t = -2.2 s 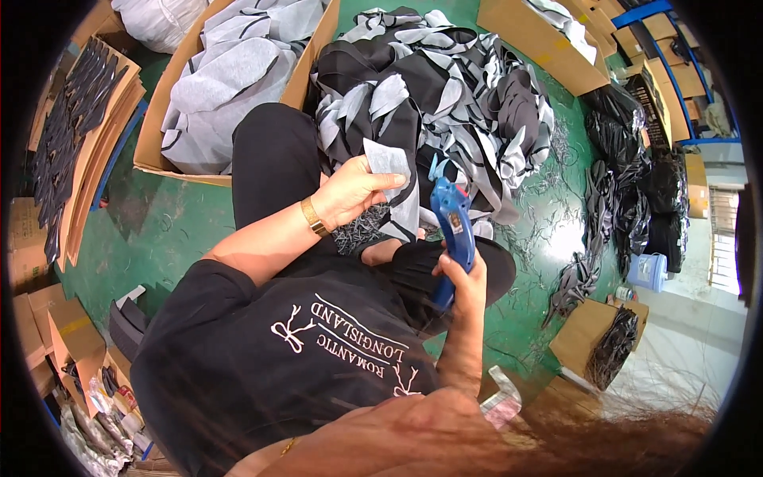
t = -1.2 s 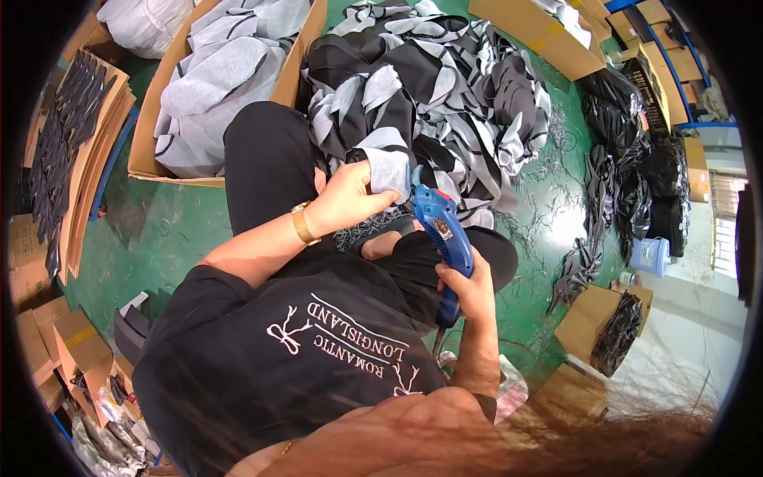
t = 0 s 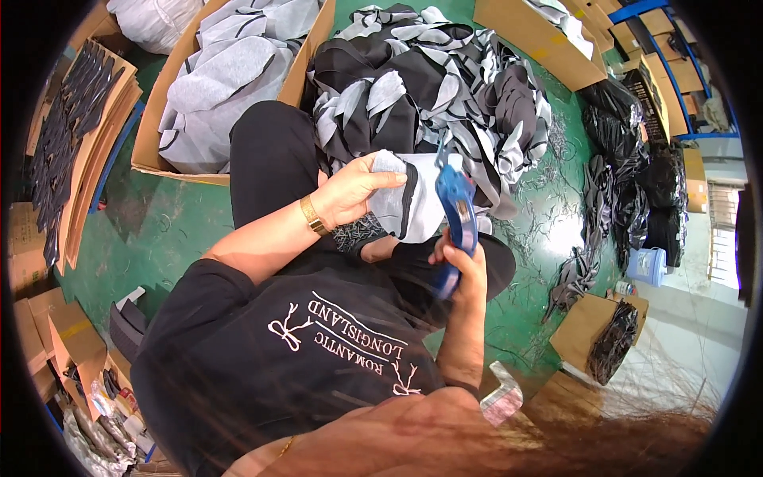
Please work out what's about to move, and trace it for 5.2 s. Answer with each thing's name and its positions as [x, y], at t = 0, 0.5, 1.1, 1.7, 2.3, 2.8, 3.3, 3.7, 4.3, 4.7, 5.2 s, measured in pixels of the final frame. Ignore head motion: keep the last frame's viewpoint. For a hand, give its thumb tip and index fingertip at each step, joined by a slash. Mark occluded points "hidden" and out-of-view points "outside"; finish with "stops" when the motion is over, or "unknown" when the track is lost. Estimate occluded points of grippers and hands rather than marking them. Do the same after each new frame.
blue electric scissors: [459, 215] [438, 263] [437, 260] [458, 238] [438, 262] [474, 216] [452, 208] [435, 243] [440, 237] [441, 239] [460, 204]
gray and black fabric piece: [408, 194] [397, 193] [398, 193] [396, 186] [402, 191] [402, 189] [394, 190] [385, 164] [391, 181] [386, 196] [386, 196]
left hand: [402, 176]/[407, 168] [405, 182]/[412, 174] [407, 184]/[414, 176] [406, 178]/[410, 166] [408, 198]/[417, 179] [405, 170]/[416, 170] [397, 173]/[405, 172] [398, 175]/[404, 168] [398, 191]/[404, 184] [389, 202]/[405, 186] [374, 202]/[397, 186]
right hand: [447, 249]/[442, 232] [436, 298]/[427, 282] [432, 294]/[423, 278] [449, 275]/[442, 258] [435, 298]/[425, 282] [459, 246]/[455, 232] [439, 237]/[443, 226] [427, 273]/[433, 261] [431, 269]/[432, 254] [432, 271]/[432, 255] [452, 235]/[445, 223]

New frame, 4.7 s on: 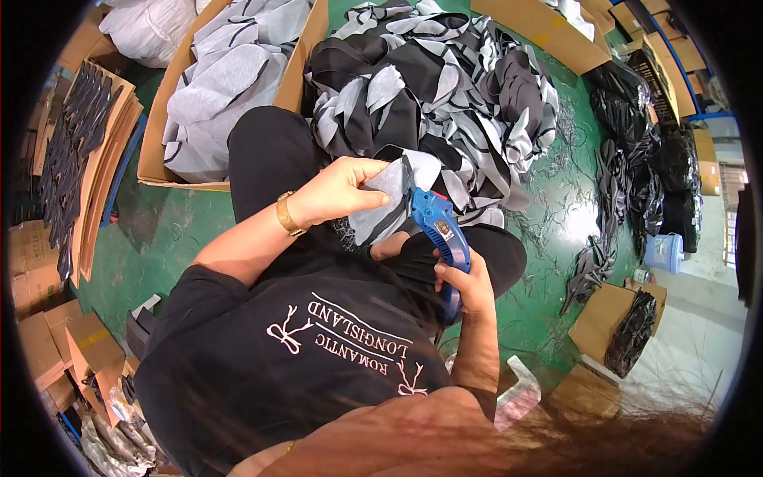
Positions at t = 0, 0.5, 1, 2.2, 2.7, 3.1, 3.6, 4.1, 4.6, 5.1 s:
blue electric scissors: [446, 235] [464, 197] [515, 183] [497, 177] [472, 174] [448, 171] [443, 233] [444, 233] [456, 198] [456, 192]
gray and black fabric piece: [389, 193] [389, 193] hidden [218, 54] stops
gray and black fabric piece: hidden hidden hidden [398, 131] [440, 162] [409, 174] [372, 143] [375, 145] [395, 174] [385, 158]
left hand: [388, 199]/[404, 182] [373, 200]/[397, 182] [231, 76]/[231, 70] [406, 137]/[404, 137] [432, 141]/[444, 145] [429, 194]/[433, 182] [397, 159]/[400, 149] [399, 166]/[401, 156] [401, 192]/[410, 178] [390, 153]/[394, 144]
right hand: [437, 268]/[437, 252] [456, 230]/[449, 218] [503, 208]/[497, 197] [497, 202]/[485, 195] [453, 197]/[463, 188] [423, 207]/[446, 188] [435, 267]/[440, 249] [435, 267]/[438, 249] [442, 236]/[446, 219] [441, 227]/[447, 210]

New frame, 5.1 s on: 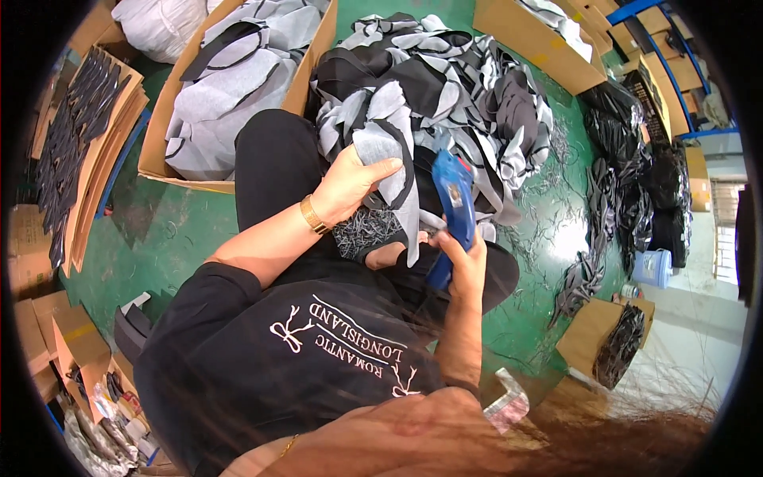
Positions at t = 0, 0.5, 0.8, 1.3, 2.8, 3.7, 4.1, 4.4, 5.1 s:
blue electric scissors: [455, 203] [439, 236] [444, 234] [461, 203] [446, 235] [445, 248] [462, 215] [459, 234] [443, 239]
gray and black fabric piece: [391, 167] [385, 159] [390, 162] [403, 184] [403, 201] [401, 200] [407, 193] [397, 172] [394, 175]
left hand: [396, 162]/[400, 154] [400, 166]/[402, 153] [403, 175]/[405, 155] [407, 204]/[415, 179] [421, 181]/[433, 167] [421, 183]/[431, 163] [420, 176]/[429, 164] [407, 158]/[414, 154] [406, 170]/[411, 164]
right hand: [441, 236]/[446, 220] [433, 271]/[436, 254] [436, 269]/[440, 252] [446, 237]/[447, 221] [440, 268]/[430, 253] [442, 280]/[432, 266] [452, 242]/[446, 233] [447, 263]/[450, 250] [435, 268]/[447, 256]

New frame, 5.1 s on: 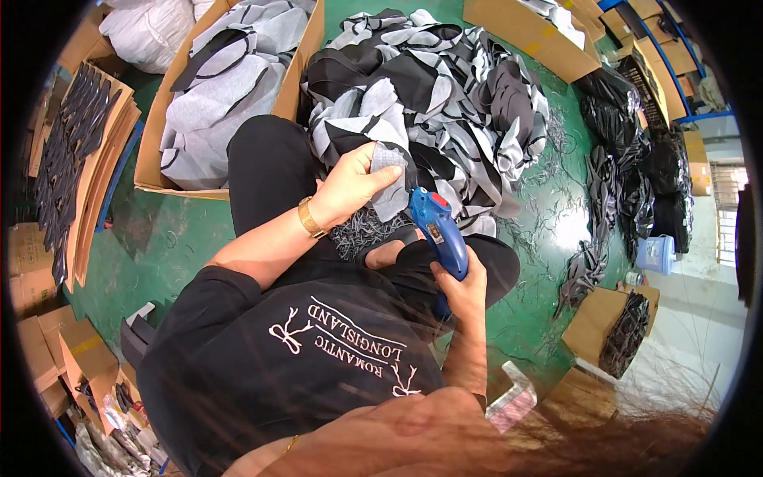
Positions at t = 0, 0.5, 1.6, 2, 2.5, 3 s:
blue electric scissors: [441, 236] [445, 222] [439, 229] [445, 232] [441, 233] [447, 178]
gray and black fabric piece: [387, 174] [385, 188] [382, 180] [379, 184] [375, 194] [404, 194]
left hand: [400, 169]/[405, 163] [402, 189]/[400, 184] [394, 168]/[395, 161] [393, 185]/[368, 182] [380, 206]/[362, 195] [396, 221]/[387, 209]
right hand: [435, 266]/[446, 253] [438, 257]/[439, 241] [433, 262]/[439, 248] [440, 267]/[444, 248] [442, 268]/[442, 249] [436, 211]/[442, 196]

